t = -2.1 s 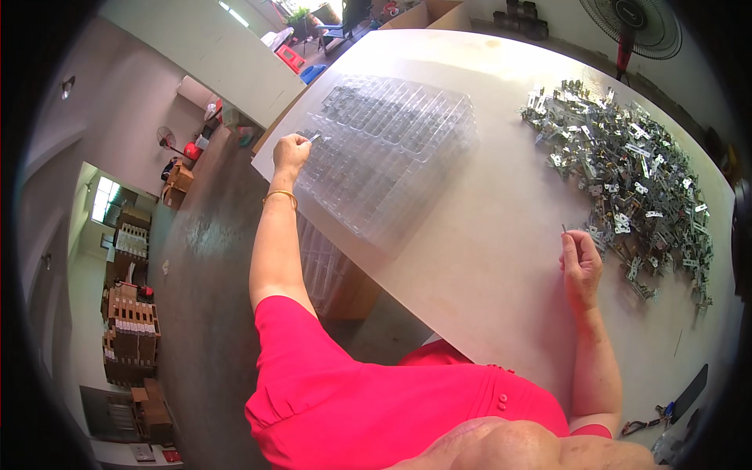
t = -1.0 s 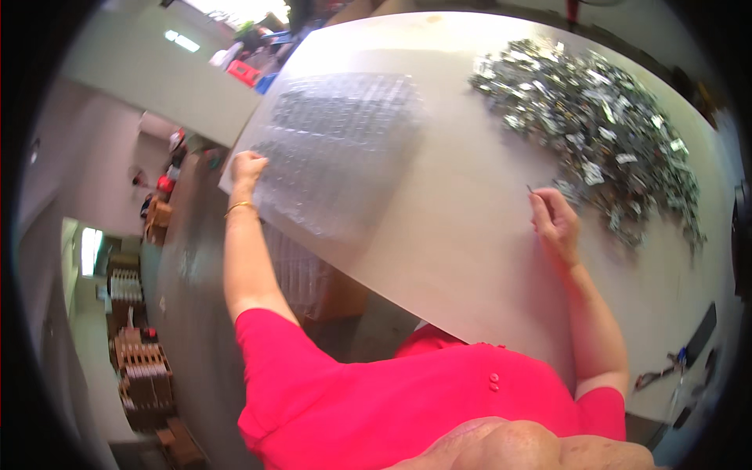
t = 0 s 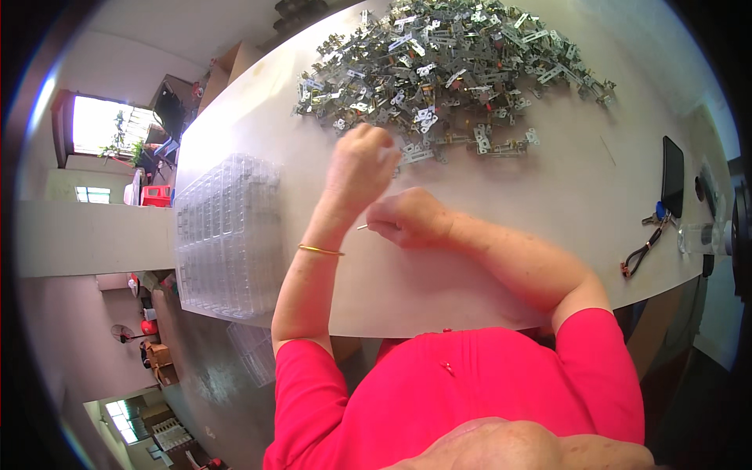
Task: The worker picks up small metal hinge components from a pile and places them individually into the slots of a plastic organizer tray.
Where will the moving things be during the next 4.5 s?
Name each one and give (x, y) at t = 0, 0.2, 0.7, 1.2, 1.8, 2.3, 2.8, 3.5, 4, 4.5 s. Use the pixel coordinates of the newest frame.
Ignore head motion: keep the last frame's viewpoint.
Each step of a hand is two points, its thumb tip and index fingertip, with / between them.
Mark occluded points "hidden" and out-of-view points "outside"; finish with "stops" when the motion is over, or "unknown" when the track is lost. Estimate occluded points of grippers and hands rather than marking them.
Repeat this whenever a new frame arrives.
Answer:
thin metal pin: (363, 227) (364, 230) (366, 238) (392, 202) (414, 171) (415, 177) (429, 162) (418, 172) (414, 175) (425, 181)
small metal hinge: (415, 154) (422, 154) (424, 161) (388, 176) (402, 173) (412, 183) (414, 183) (403, 173) (415, 185) (416, 189)
left hand: (396, 152)/(387, 146) (411, 166)/(404, 152) (407, 176)/(412, 157) (382, 170)/(395, 164) (393, 176)/(396, 186) (403, 186)/(398, 192) (410, 190)/(408, 198) (390, 176)/(394, 186) (404, 187)/(400, 196) (402, 189)/(403, 199)
right hand: (376, 226)/(375, 222) (377, 234)/(368, 228) (385, 238)/(382, 236) (402, 219)/(400, 215) (423, 182)/(422, 182) (422, 187)/(423, 176) (431, 175)/(433, 169) (427, 181)/(425, 178) (430, 177)/(423, 180) (431, 184)/(432, 182)

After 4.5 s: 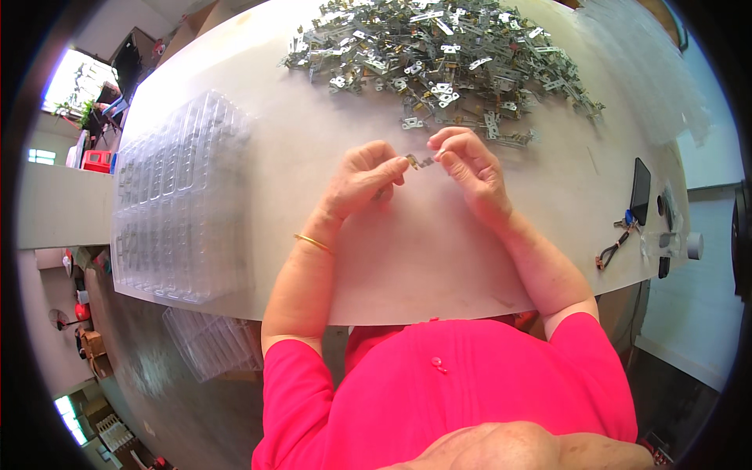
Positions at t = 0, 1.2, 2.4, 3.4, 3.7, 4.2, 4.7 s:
thin metal pin: (436, 154) (424, 154) (441, 143) (418, 150) (423, 147) (431, 143) (424, 149)
small metal hinge: (418, 162) (405, 144) (425, 161) (426, 164) (429, 178) (421, 159) (414, 143)
left hand: (405, 159)/(401, 171) (394, 146)/(402, 161) (415, 164)/(411, 168) (412, 166)/(402, 170) (426, 183)/(415, 182) (411, 174)/(414, 154) (412, 164)/(415, 130)
right hand: (442, 158)/(444, 156) (430, 161)/(426, 160) (442, 152)/(443, 147) (440, 153)/(425, 151) (433, 157)/(425, 151) (439, 150)/(431, 148) (439, 158)/(435, 149)

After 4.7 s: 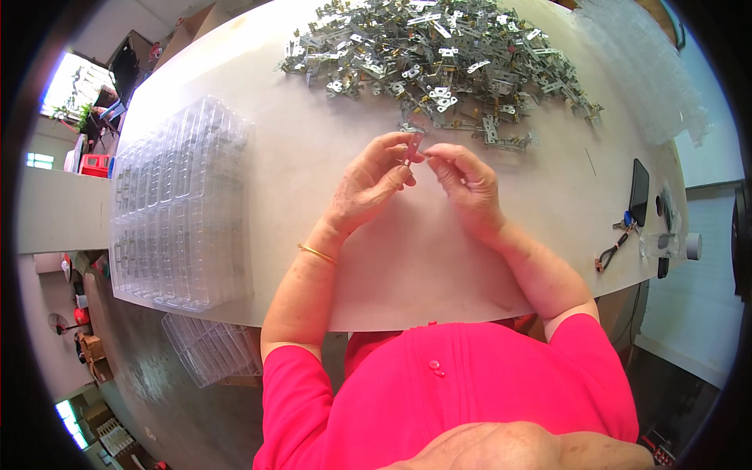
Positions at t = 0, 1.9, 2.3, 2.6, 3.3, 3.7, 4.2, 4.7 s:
thin metal pin: (421, 154) (443, 137) hidden hidden hidden (405, 167) (386, 201) (387, 196)
small metal hinge: (411, 148) (402, 126) (135, 139) (123, 171) (147, 166) hidden hidden hidden
small metal hinge: hidden hidden hidden hidden hidden (420, 126) (413, 124) (384, 123)
left hand: (409, 169)/(412, 135) (401, 151)/(391, 145) (131, 169)/(133, 165) (122, 184)/(120, 189) (137, 182)/(138, 185) (184, 106)/(181, 106) (405, 133)/(402, 120) (361, 124)/(361, 124)
right hand: (436, 163)/(433, 154) (457, 143)/(449, 136) (442, 150)/(437, 147) (443, 154)/(438, 151) (444, 161)/(439, 159) (420, 171)/(416, 165) (404, 200)/(401, 195) (404, 197)/(400, 191)

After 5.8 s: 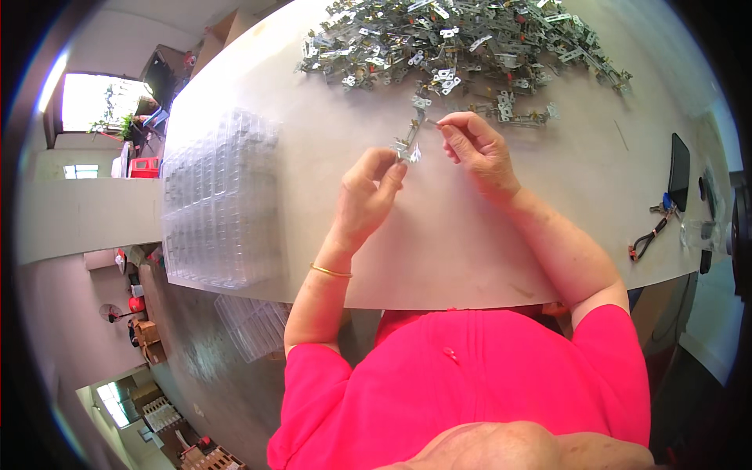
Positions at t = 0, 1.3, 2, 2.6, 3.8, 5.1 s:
thin metal pin: (432, 122) (420, 155) (421, 144) (431, 155) (442, 129) (422, 154)
left hand: (402, 167)/(397, 159) (415, 165)/(408, 162) (395, 151)/(400, 158) (416, 167)/(413, 166) (398, 160)/(403, 132) (400, 157)/(399, 165)
right hand: (443, 134)/(438, 130) (430, 163)/(424, 153) (431, 154)/(428, 150) (439, 154)/(427, 153) (452, 134)/(442, 134) (430, 163)/(431, 157)

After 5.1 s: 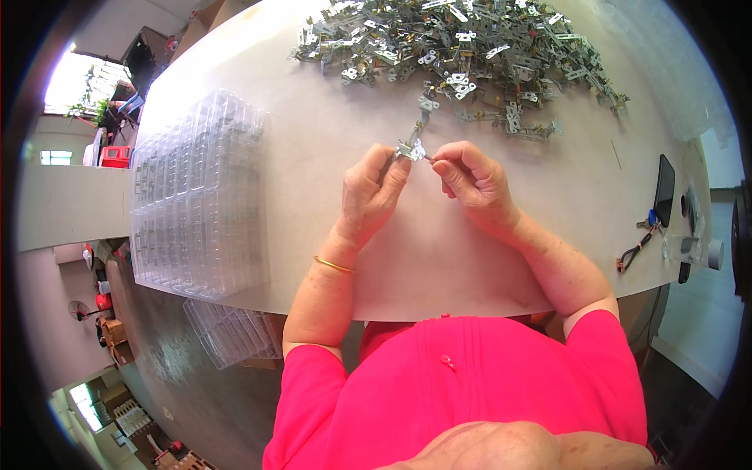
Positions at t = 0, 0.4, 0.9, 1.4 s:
thin metal pin: (428, 159) (433, 149) (441, 138) (429, 151)
left hand: (402, 160)/(399, 167) (418, 169)/(408, 173) (409, 160)/(408, 173) (407, 159)/(410, 174)
right hand: (436, 168)/(437, 162) (436, 171)/(434, 158) (447, 153)/(444, 147) (437, 159)/(433, 157)

